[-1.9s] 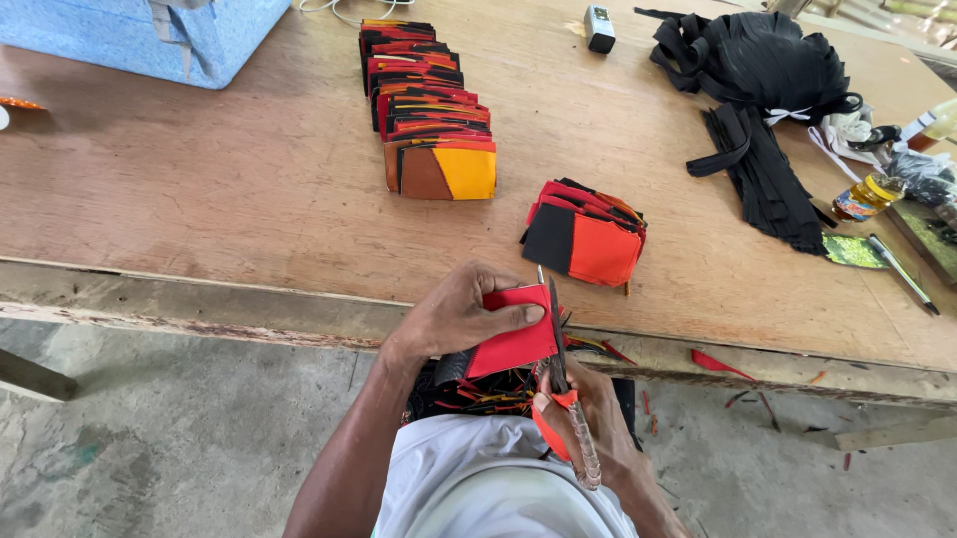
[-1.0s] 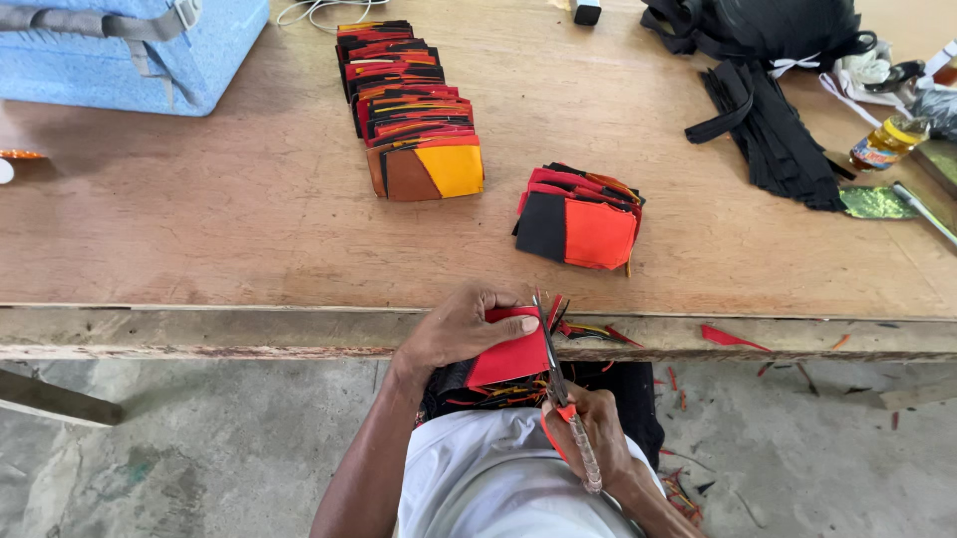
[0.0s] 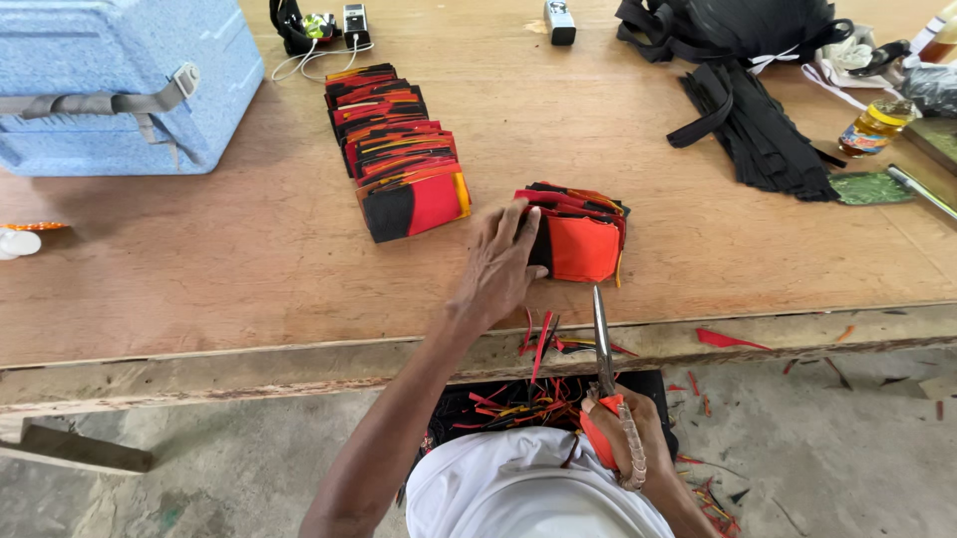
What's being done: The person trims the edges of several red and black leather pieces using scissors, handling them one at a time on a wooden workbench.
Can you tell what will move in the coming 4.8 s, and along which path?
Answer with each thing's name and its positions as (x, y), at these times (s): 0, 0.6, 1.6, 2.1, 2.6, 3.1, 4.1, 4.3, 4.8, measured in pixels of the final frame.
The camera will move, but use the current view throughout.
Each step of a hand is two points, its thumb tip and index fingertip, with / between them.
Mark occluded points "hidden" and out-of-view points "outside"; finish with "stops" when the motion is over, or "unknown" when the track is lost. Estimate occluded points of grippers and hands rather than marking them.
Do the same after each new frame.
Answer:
large scissors with orange-wrapped handles: (606, 383) (631, 375) (635, 382) (575, 409) (543, 401) (532, 398) (538, 396) stops
orange-red and black leather piece: (568, 248) (569, 249) (528, 329) (482, 310) (450, 289) (451, 296) (463, 294) stops
left hand: (546, 267)/(532, 206) (543, 274)/(538, 208) (497, 310)/(489, 297) (453, 300)/(441, 282) (470, 311)/(469, 295) (488, 330)/(474, 313) (490, 332)/(471, 290) stops
right hand: (587, 402)/(595, 416) (608, 389)/(610, 397) (608, 398)/(606, 401) (552, 423)/(570, 430) (520, 422)/(538, 423) (505, 416)/(526, 409) (515, 415)/(537, 416) stops

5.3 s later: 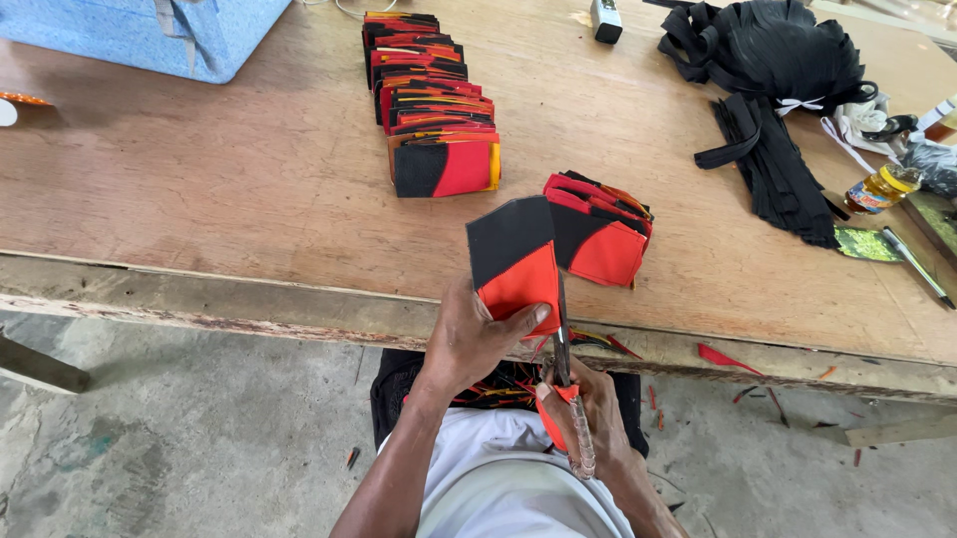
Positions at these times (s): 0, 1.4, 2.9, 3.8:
orange-red and black leather piece: (516, 267) (521, 284) (523, 310) (525, 329)
left hand: (546, 307)/(528, 256) (534, 289)/(531, 276) (536, 294)/(536, 280) (534, 304)/(536, 287)
right hand: (538, 387)/(554, 394) (535, 375)/(550, 382) (537, 378)/(536, 368) (547, 398)/(551, 405)

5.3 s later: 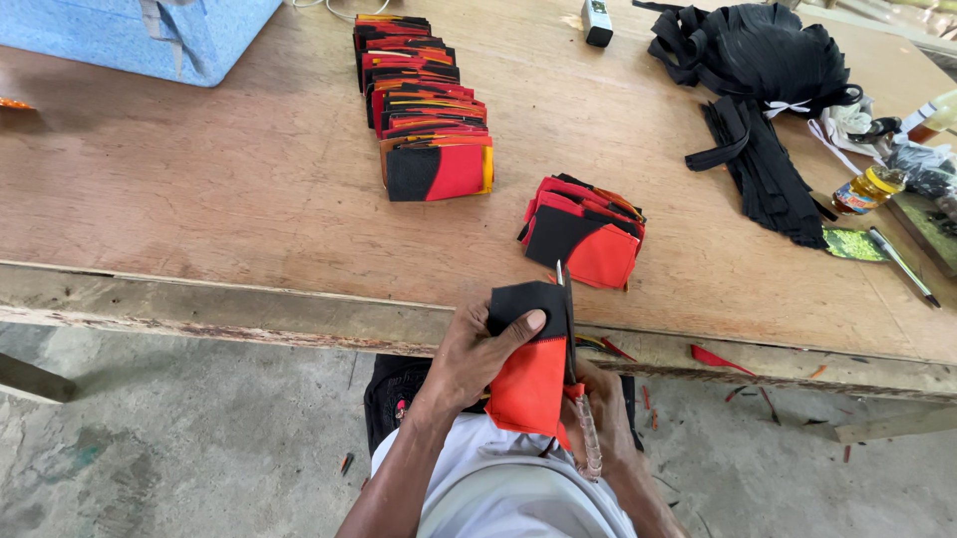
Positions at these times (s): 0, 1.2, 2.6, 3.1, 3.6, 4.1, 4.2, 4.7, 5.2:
large scissors with orange-wrapped handles: (573, 375) (563, 381) (565, 372) (568, 370) (569, 371) (571, 364) (574, 364) (578, 368) (588, 363)
orange-red and black leather piece: (529, 357) (480, 271) (490, 289) (492, 288) (491, 290) (495, 295) (495, 295) (501, 297) (512, 306)
left hand: (540, 316)/(550, 309) (513, 297)/(500, 267) (531, 299)/(524, 286) (534, 299)/(528, 288) (533, 301)/(520, 280) (538, 306)/(528, 284) (538, 306)/(529, 283) (544, 311)/(533, 290) (559, 323)/(549, 304)
right hand: (543, 387)/(548, 380) (540, 395)/(547, 394) (539, 385)/(549, 385) (550, 385)/(553, 383) (553, 387)/(563, 401) (548, 376)/(559, 384) (550, 376)/(563, 384) (557, 376)/(570, 389) (566, 372)/(579, 378)

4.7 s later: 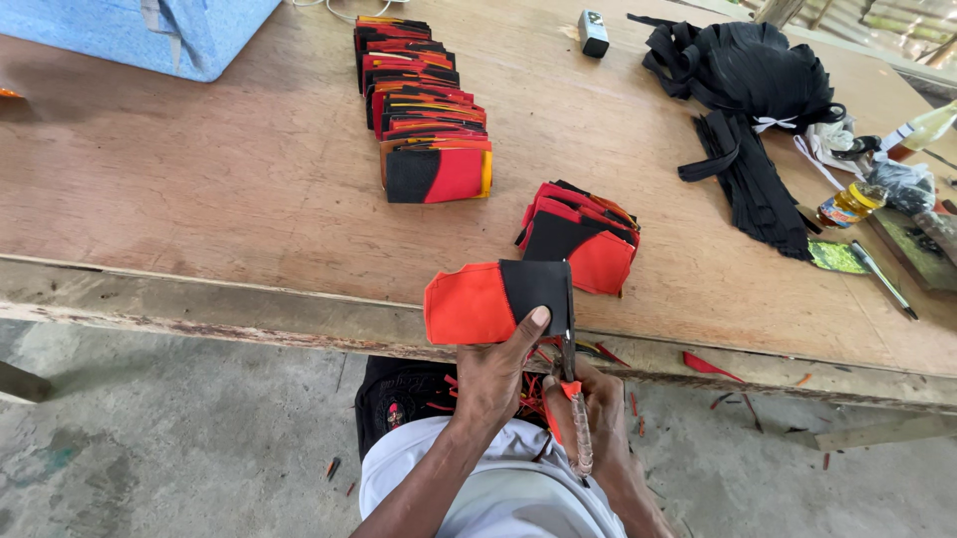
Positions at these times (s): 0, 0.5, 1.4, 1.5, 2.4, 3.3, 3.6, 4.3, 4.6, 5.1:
orange-red and black leather piece: (496, 300) (508, 310) (501, 266) (500, 265) (504, 262) (509, 272) (513, 279) (515, 283) (513, 290) (520, 300)
left hand: (539, 315)/(528, 294) (553, 327)/(543, 308) (529, 310)/(530, 294) (529, 309)/(530, 295) (532, 308)/(529, 290) (531, 303)/(526, 275) (535, 312)/(531, 285) (536, 319)/(528, 280) (534, 307)/(529, 280) (542, 317)/(535, 289)
right hand: (549, 380)/(562, 392) (558, 376)/(571, 381) (538, 400)/(553, 397) (537, 398)/(550, 396) (542, 393)/(551, 391) (540, 398)/(552, 408) (537, 385)/(554, 393) (543, 389)/(553, 400) (534, 393)/(541, 399) (543, 390)/(552, 392)

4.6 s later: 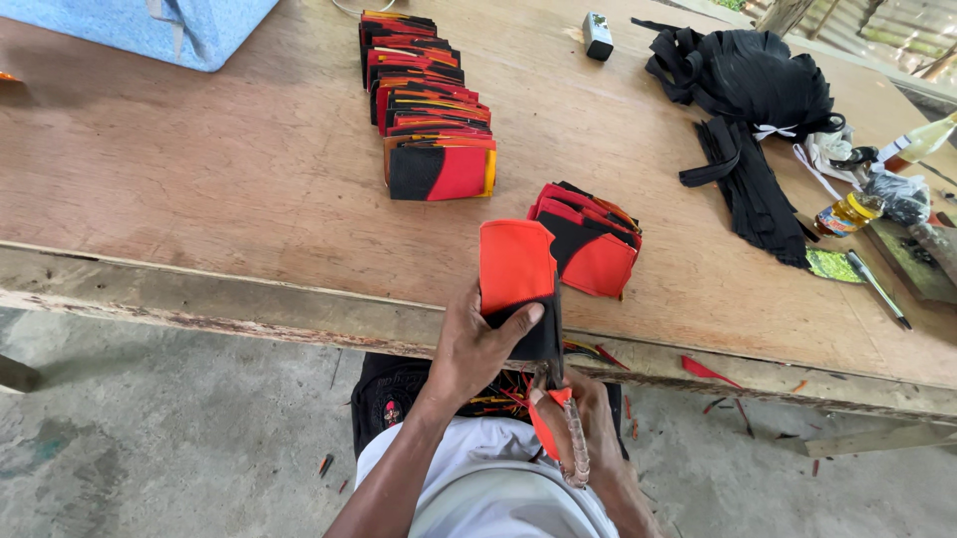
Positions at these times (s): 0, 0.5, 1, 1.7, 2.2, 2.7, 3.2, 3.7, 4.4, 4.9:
orange-red and black leather piece: (519, 290) (526, 300) (525, 305) (536, 319) (525, 320) (533, 325) (526, 334) (524, 342) (484, 339) (491, 326)
left hand: (540, 307)/(534, 281) (547, 318)/(541, 290) (549, 322)/(541, 296) (556, 326)/(534, 283) (549, 310)/(539, 273) (556, 322)/(551, 270) (551, 331)/(545, 279) (546, 332)/(544, 277) (526, 332)/(521, 313) (533, 326)/(532, 303)
right hand: (535, 393)/(542, 399) (545, 391)/(553, 392) (544, 386)/(553, 393) (552, 395)/(550, 398) (538, 398)/(542, 406) (537, 380)/(554, 382) (537, 386)/(543, 388) (546, 387)/(555, 402) (535, 418)/(551, 416) (542, 401)/(554, 407)

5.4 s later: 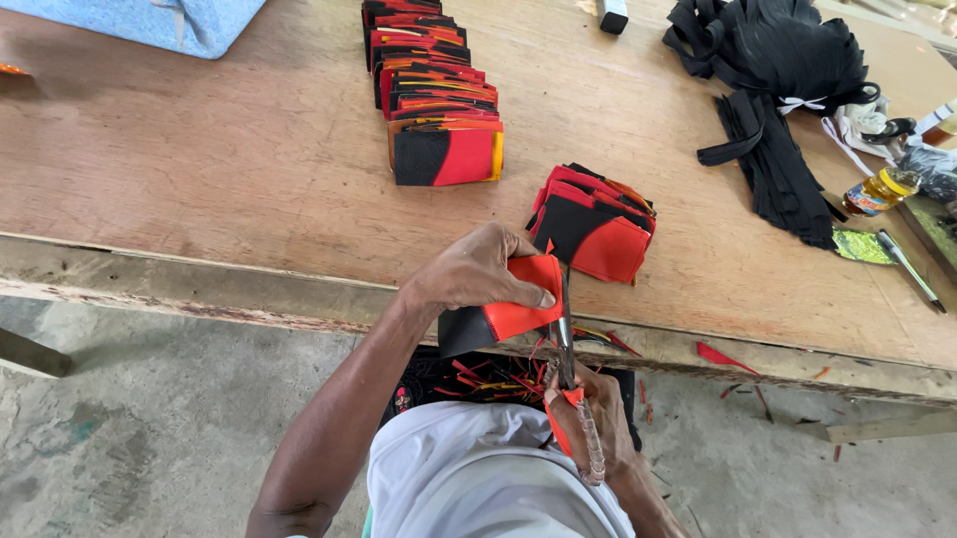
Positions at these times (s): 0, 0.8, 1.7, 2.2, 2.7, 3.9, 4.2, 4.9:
large scissors with orange-wrapped handles: (568, 377) (567, 379) (565, 379) (588, 376) (601, 373) (664, 377) (747, 394) (772, 407)
orange-red and black leather piece: (499, 306) (502, 316) (510, 341) (511, 252) (498, 144) (525, 167) stops
red and black leather piece with curved seam: (591, 239) (591, 239) (591, 239) (591, 239) (591, 239) (617, 282) (683, 339) (678, 379)
left hand: (547, 307)/(547, 284) (543, 296)/(552, 286) (548, 312)/(549, 315) (543, 223)/(542, 216) (497, 181)/(489, 88) (616, 281)/(614, 258) (689, 324)/(693, 297) (693, 360)/(703, 348)
right hand: (548, 394)/(555, 399) (549, 394)/(562, 407) (549, 393)/(561, 402) (571, 393)/(579, 409) (583, 390)/(597, 410) (639, 387)/(640, 404) (716, 395)/(708, 392) (734, 407)/(717, 411)

